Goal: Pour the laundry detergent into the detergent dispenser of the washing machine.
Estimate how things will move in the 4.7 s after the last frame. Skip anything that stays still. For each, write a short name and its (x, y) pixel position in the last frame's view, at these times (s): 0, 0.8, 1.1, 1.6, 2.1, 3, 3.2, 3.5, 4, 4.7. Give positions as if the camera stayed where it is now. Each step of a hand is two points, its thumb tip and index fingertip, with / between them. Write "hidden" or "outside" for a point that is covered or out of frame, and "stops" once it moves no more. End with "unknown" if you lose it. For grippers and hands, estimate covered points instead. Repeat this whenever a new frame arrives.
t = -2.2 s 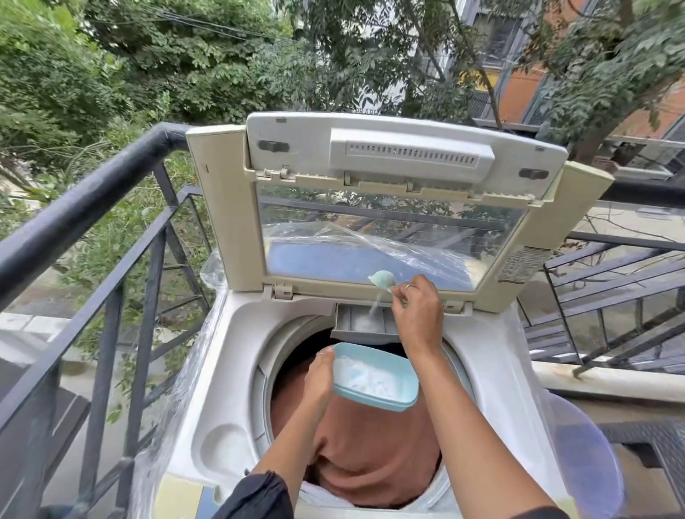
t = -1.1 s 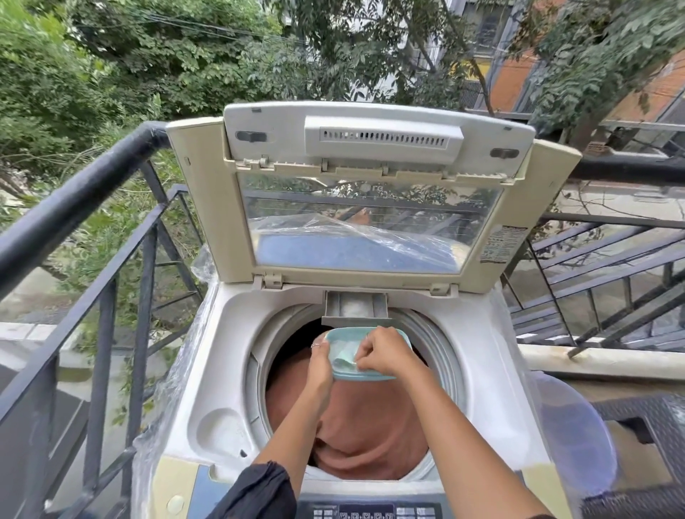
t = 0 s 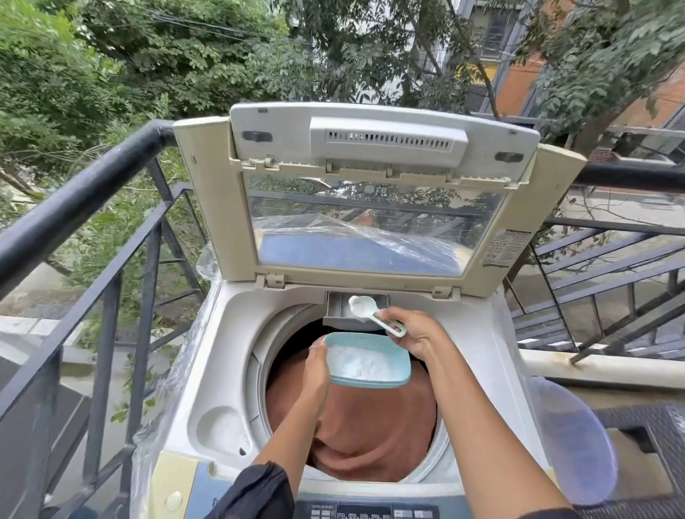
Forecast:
light blue detergent tub: (366, 361) (365, 371) (361, 370) (360, 365) (359, 359) (421, 359) (467, 368) (578, 409) outside outside
small mint green scoop: (371, 314) (381, 267) (379, 260) (375, 251) (365, 299) (426, 356) (472, 367) (583, 407) outside outside
left hand: (322, 345)/(335, 338) (323, 350)/(335, 346) (321, 347)/(334, 345) (317, 346)/(330, 341) (318, 340)/(332, 335) (376, 327)/(374, 332) (418, 332)/(415, 339) (524, 371)/(512, 367) (678, 415)/(667, 404) outside
right hand: (378, 319)/(380, 318) (385, 273)/(388, 271) (386, 272)/(386, 271) (385, 274)/(384, 270) (378, 305)/(376, 301) (467, 360)/(473, 360) (516, 373)/(522, 380) (630, 413)/(635, 430) outside outside

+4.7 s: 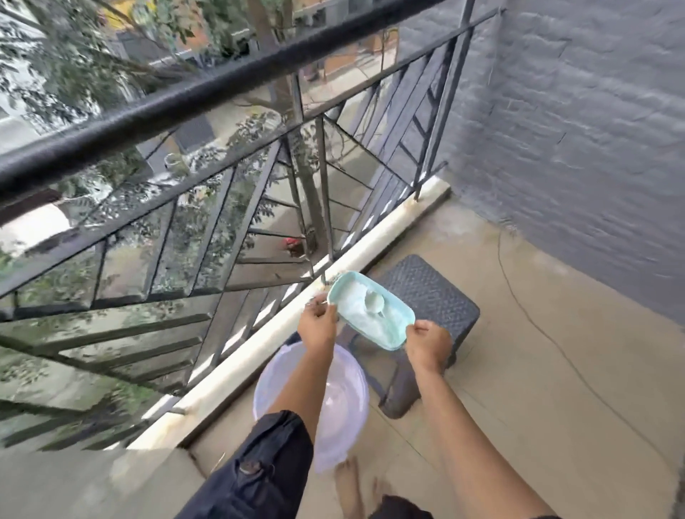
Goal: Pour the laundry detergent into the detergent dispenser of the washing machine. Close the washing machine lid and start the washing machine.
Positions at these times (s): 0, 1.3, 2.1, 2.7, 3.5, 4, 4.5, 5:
light blue detergent tub: (370, 310) (397, 320) (399, 319) (399, 319) (399, 319) (399, 319) hidden hidden
small mint green scoop: (377, 308) (401, 320) (402, 319) (402, 319) (402, 319) hidden hidden hidden
left hand: (338, 303)/(336, 300) (371, 319)/(372, 313) (378, 292)/(381, 305) (296, 309)/(325, 314) outside outside outside outside
right hand: (413, 327)/(411, 325) (420, 334)/(420, 333) (415, 309)/(416, 313) (356, 293)/(350, 308) outside outside outside outside

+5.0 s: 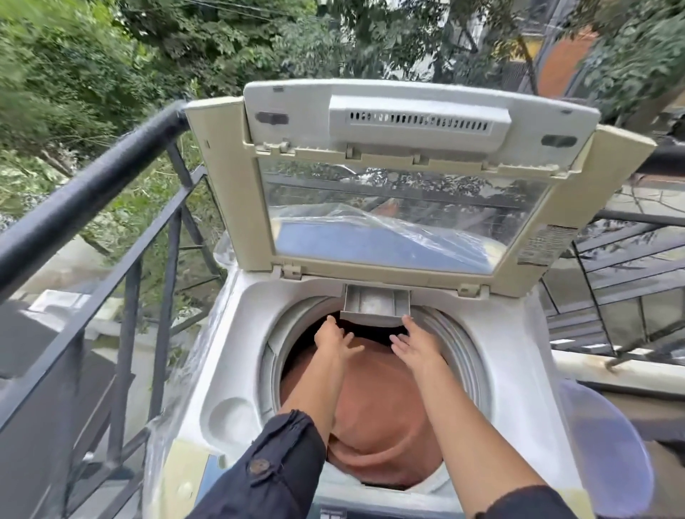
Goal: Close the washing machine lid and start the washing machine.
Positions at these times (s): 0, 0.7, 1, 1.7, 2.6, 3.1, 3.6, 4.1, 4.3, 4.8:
washing machine lid with glass window: (398, 207) (398, 207) (398, 207) (398, 207) (401, 203) (403, 201) (404, 214) (408, 253) (408, 272) (397, 361)
left hand: (336, 317)/(341, 320) (353, 294)/(354, 297) (349, 289)/(351, 293) (334, 239)/(337, 248) unknown
right hand: (398, 317)/(399, 326) (392, 300)/(390, 301) (391, 296)/(390, 301) (401, 243)/(408, 246) unknown

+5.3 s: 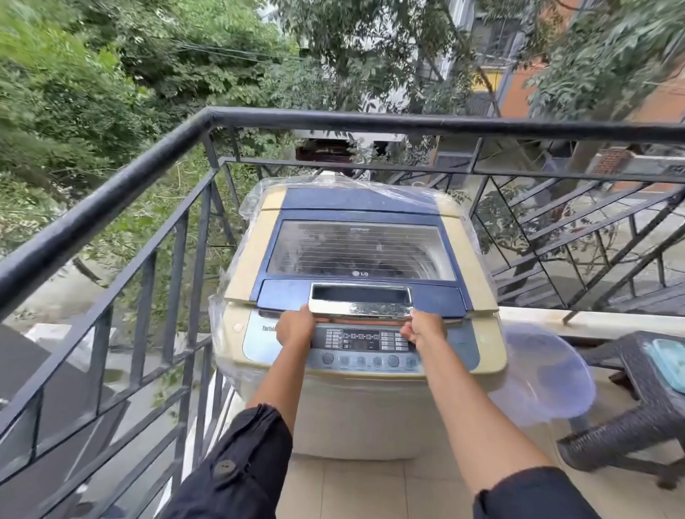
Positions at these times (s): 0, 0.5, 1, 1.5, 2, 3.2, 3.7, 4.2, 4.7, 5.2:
left hand: (304, 305)/(304, 324) (304, 306)/(298, 322) (300, 320)/(302, 320) (291, 340)/(288, 326) (292, 341)/(289, 326) (302, 330)/(308, 324) (296, 327)/(305, 320) (295, 327)/(303, 319) stops
right hand: (411, 315)/(406, 320) (411, 316)/(413, 324) (398, 327)/(394, 320) (354, 382)/(336, 365) (346, 380)/(328, 367) (453, 372)/(446, 343) (449, 371)/(449, 342) (448, 370)/(451, 342) (448, 368)/(454, 337) (439, 358)/(452, 327)

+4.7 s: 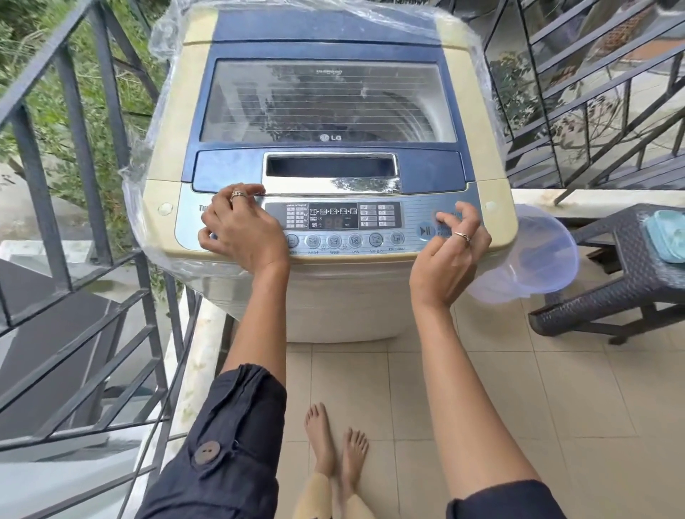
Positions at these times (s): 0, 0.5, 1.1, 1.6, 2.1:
right hand: (448, 243)/(459, 203) (437, 232)/(456, 191) (445, 207)/(457, 183) (451, 203)/(456, 184) (448, 204)/(452, 186)

